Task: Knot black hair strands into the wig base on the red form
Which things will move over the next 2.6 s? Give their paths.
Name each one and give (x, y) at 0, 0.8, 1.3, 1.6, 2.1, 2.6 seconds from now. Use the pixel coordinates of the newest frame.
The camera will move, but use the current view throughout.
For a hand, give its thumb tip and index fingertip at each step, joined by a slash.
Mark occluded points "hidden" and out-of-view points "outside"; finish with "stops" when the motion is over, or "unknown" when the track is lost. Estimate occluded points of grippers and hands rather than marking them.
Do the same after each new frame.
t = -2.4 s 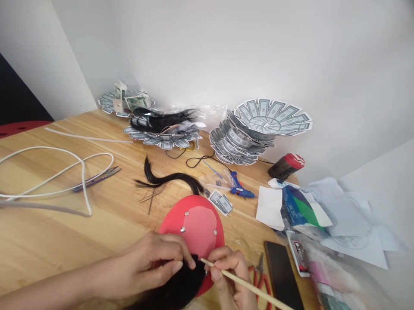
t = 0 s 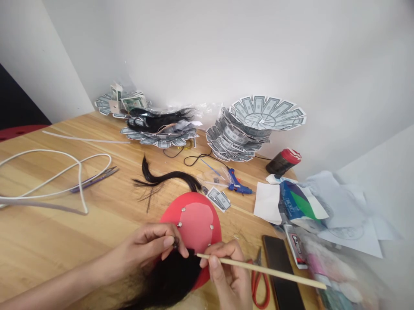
wooden-handled hook needle: (260, 270) (263, 279) (262, 278) (260, 271) (259, 263) (259, 262)
left hand: (175, 237)/(170, 261) (179, 229)/(178, 251) (177, 232)/(180, 253) (177, 230)/(176, 251) (178, 234)/(170, 257) (179, 238)/(170, 259)

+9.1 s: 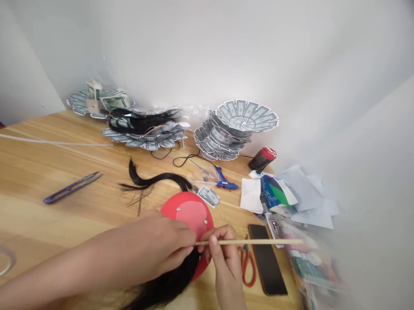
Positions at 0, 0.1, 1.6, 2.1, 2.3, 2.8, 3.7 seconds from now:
wooden-handled hook needle: (248, 242) (248, 241) (241, 234) (250, 249) (251, 252) (245, 241) (247, 247)
thin strand of black hair: hidden hidden hidden (186, 244) (186, 244) (186, 244) (187, 233)
left hand: (181, 245)/(176, 260) (183, 242)/(179, 257) (178, 246)/(179, 269) (182, 243)/(174, 258) (181, 242)/(170, 256) (183, 240)/(178, 257) (194, 234)/(182, 248)
right hand: (213, 232)/(207, 245) (213, 232)/(207, 244) (216, 229)/(210, 241) (210, 239)/(204, 244) (209, 241)/(204, 245) (214, 236)/(209, 242) (209, 234)/(203, 243)

